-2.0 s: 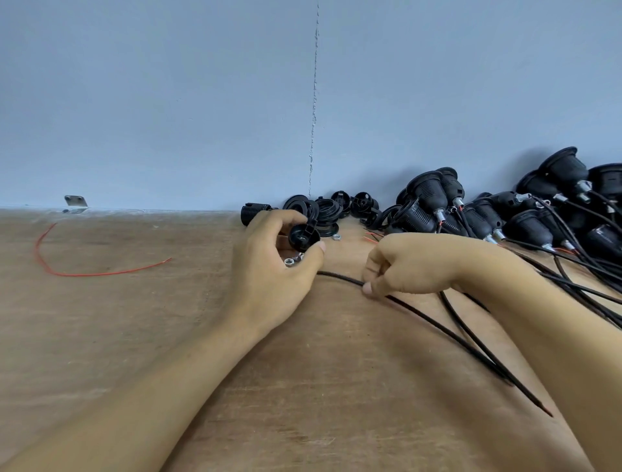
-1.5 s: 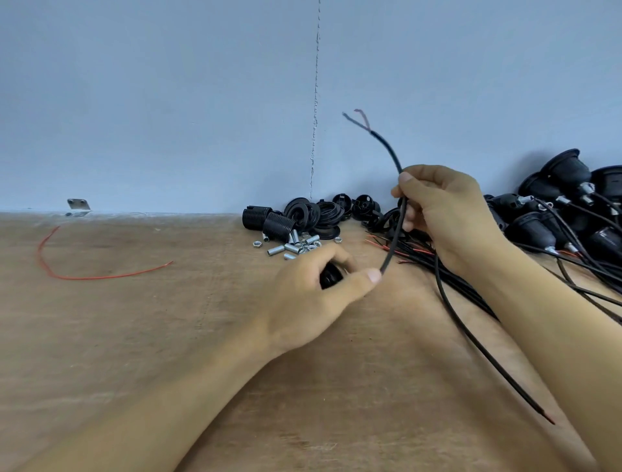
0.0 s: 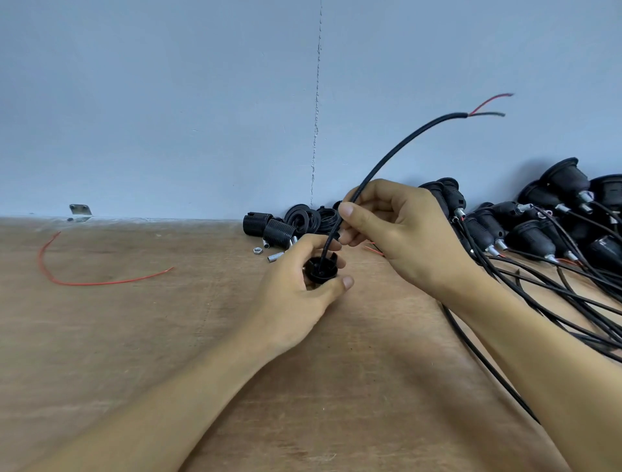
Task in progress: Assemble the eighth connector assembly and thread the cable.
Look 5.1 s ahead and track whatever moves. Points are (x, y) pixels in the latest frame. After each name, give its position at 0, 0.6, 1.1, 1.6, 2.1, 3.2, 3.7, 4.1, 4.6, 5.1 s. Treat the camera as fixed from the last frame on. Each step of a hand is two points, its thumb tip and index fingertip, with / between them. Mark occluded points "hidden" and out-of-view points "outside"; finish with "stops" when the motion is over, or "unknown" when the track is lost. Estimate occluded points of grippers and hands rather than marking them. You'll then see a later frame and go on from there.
black socket cap with metal stem: (321, 270) (336, 272) (368, 272) (318, 245) (279, 226) (320, 260) (337, 269) (344, 267) (348, 265) (362, 257)
black two-wire cable: (380, 164) (382, 146) (366, 188) (299, 172) (325, 265) (346, 277) (449, 282) (452, 289) (450, 290) (458, 295)
black threaded socket body: (279, 233) (279, 233) (279, 233) (279, 233) (279, 233) (279, 233) (279, 233) (277, 227) (276, 226) (275, 215)
left hand: (353, 276)/(345, 246) (373, 272)/(364, 249) (374, 265)/(388, 263) (328, 237)/(326, 229) (288, 218)/(286, 215) (329, 262)/(307, 248) (311, 252)/(293, 214) (288, 243)/(297, 229) (292, 248)/(297, 228) (295, 244)/(295, 225)
right hand: (344, 205)/(345, 216) (335, 213)/(350, 234) (347, 230)/(369, 250) (329, 233)/(318, 233) (413, 298)/(407, 295) (341, 252)/(336, 267) (338, 261)/(330, 253) (335, 267)/(328, 264) (337, 267)/(335, 265) (343, 256)/(347, 257)

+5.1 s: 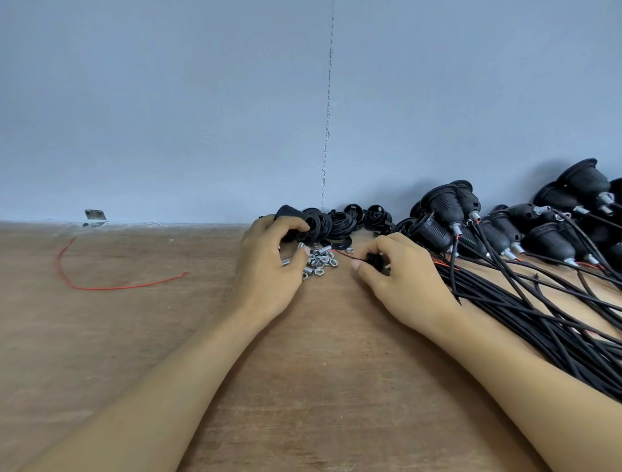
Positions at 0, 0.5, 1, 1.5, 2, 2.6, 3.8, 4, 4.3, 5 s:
black socket cap with metal stem: (375, 262) (384, 256) (386, 283) (380, 283) (384, 267) stops
black two-wire cable: (476, 301) (485, 302) (490, 298) (482, 295) (478, 296) (472, 297) stops
black threaded socket body: (290, 220) (353, 282) (345, 286) (320, 275) (323, 279) (323, 280) (326, 282) (325, 282) (327, 282) (331, 281)
left hand: (307, 248)/(308, 229) (353, 302)/(360, 254) (361, 300)/(347, 270) (331, 291)/(330, 261) (334, 291)/(333, 263) (335, 292)/(332, 264) (343, 297)/(343, 257) (343, 297)/(341, 257) (349, 299)/(347, 261) (360, 293)/(351, 262)
right hand: (356, 261)/(361, 262) (371, 248)/(369, 249) (361, 249)/(361, 255) (348, 260)/(347, 266) (349, 262)/(349, 267) (343, 267)/(345, 269) (347, 268)/(350, 277) (350, 269)/(355, 276) (348, 264)/(349, 272) (346, 262)/(347, 269)

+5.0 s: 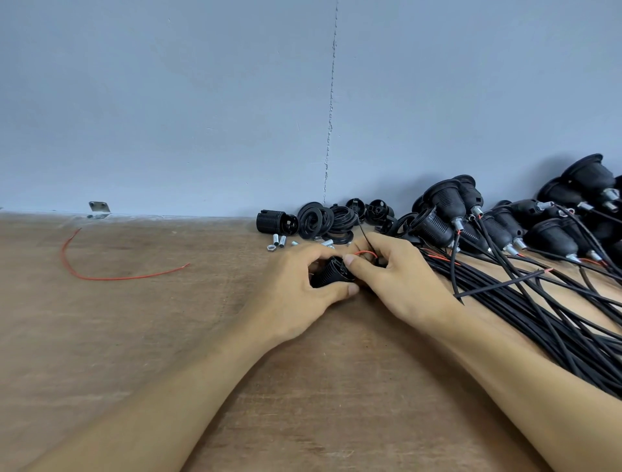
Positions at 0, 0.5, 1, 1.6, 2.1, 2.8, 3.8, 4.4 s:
black socket cap with metal stem: (381, 263) (380, 289) (371, 293) (370, 294) hidden hidden hidden (378, 265)
black two-wire cable: (473, 291) (481, 291) (481, 298) (477, 297) (469, 296) (468, 298) (476, 297) (433, 297)
black threaded socket body: (331, 272) (318, 263) (317, 261) (316, 265) (320, 273) (319, 272) (319, 271) (323, 263)
left hand: (360, 286)/(352, 256) (336, 280)/(329, 247) (332, 279)/(332, 242) (322, 278)/(333, 243) (346, 286)/(343, 259) (345, 285)/(340, 258) (345, 290)/(330, 261) (347, 274)/(340, 244)
right hand: (347, 255)/(348, 262) (346, 250)/(343, 258) (343, 273)/(355, 280) (340, 268)/(352, 275) (341, 261)/(345, 267) (338, 262)/(342, 268) (340, 257)/(338, 262) (367, 290)/(365, 272)

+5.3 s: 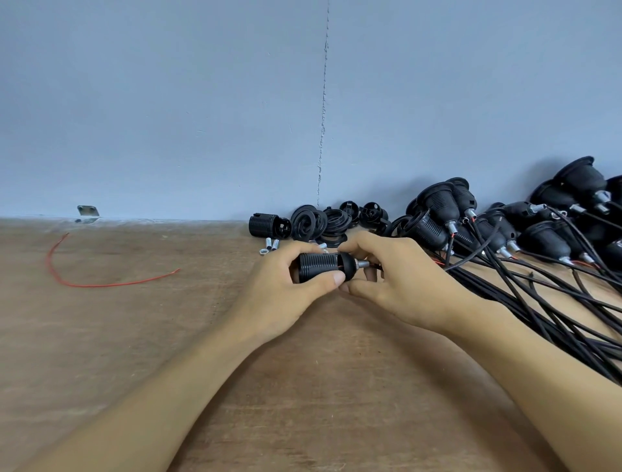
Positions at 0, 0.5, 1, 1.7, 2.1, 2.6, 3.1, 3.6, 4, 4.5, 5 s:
black socket cap with metal stem: (349, 266) (335, 276) (332, 274) (333, 274) (355, 273) (356, 273) (356, 273) (356, 272) (356, 271) (360, 262) (361, 265)
black two-wire cable: (461, 263) (454, 291) (448, 297) (449, 303) (466, 299) (487, 289) (487, 289) (487, 289) (486, 296) stops
black threaded socket body: (318, 267) (316, 273) (314, 274) (314, 275) (329, 272) (330, 270) (327, 272) (327, 272) (335, 265) stops
black plastic shade ring: (306, 222) (306, 222) (306, 222) (306, 222) (306, 222) (306, 222) (307, 212) (315, 238) (312, 260) (308, 260) (315, 264)
left hand: (340, 274)/(330, 255) (310, 232)/(318, 261) (310, 241)/(318, 262) (316, 239)/(325, 255) (307, 246)/(303, 241) (329, 279)/(324, 252) (298, 259)/(310, 246) (308, 231)/(309, 239) (320, 254)/(320, 239) (316, 250)/(316, 242) (322, 257)/(323, 239)
right hand: (344, 283)/(337, 260) (317, 294)/(323, 262) (316, 287)/(320, 265) (315, 288)/(317, 267) (334, 284)/(329, 258) (316, 215)/(322, 222) (324, 199)/(324, 201) (309, 254)/(320, 249) (331, 287)/(335, 269) (345, 281)/(344, 248) (345, 282)/(344, 248)

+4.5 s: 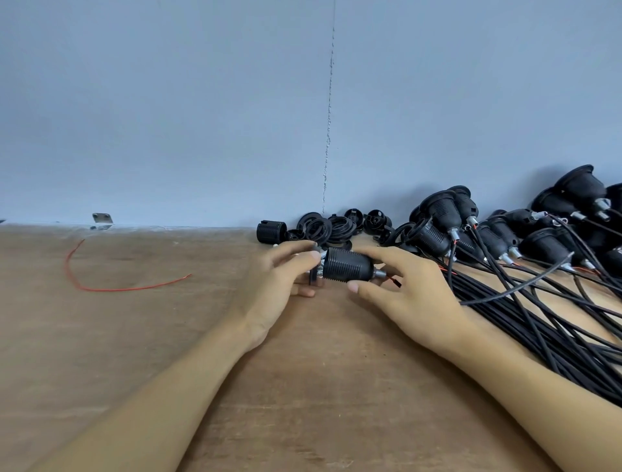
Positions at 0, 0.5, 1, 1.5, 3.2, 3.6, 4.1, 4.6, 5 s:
black socket cap with metal stem: (364, 268) (365, 271) (371, 269) (371, 269) (365, 267) (378, 257) (366, 267) (366, 267) (381, 247)
black two-wire cable: (486, 300) (483, 299) (488, 302) (493, 303) (499, 309) (507, 313) (501, 315) (505, 314) (512, 316)
black threaded socket body: (340, 265) (341, 269) (349, 264) (352, 261) (343, 264) (356, 252) (345, 264) (344, 263) (359, 240)
black plastic shade ring: (315, 266) (321, 270) (335, 258) (340, 254) (329, 262) (345, 249) (331, 261) (331, 262) (346, 236)
left hand: (323, 256)/(322, 249) (329, 263)/(329, 246) (339, 269)/(345, 230) (348, 263)/(349, 226) (318, 234)/(341, 248) (321, 235)/(351, 246) (315, 222)/(341, 237) (314, 223)/(345, 242) (340, 240)/(363, 270)
right hand: (351, 287)/(349, 254) (351, 287)/(349, 255) (358, 273)/(351, 265) (360, 270)/(355, 264) (352, 264)/(357, 255) (368, 260)/(365, 249) (356, 272)/(352, 259) (354, 272)/(351, 258) (368, 253)/(367, 236)

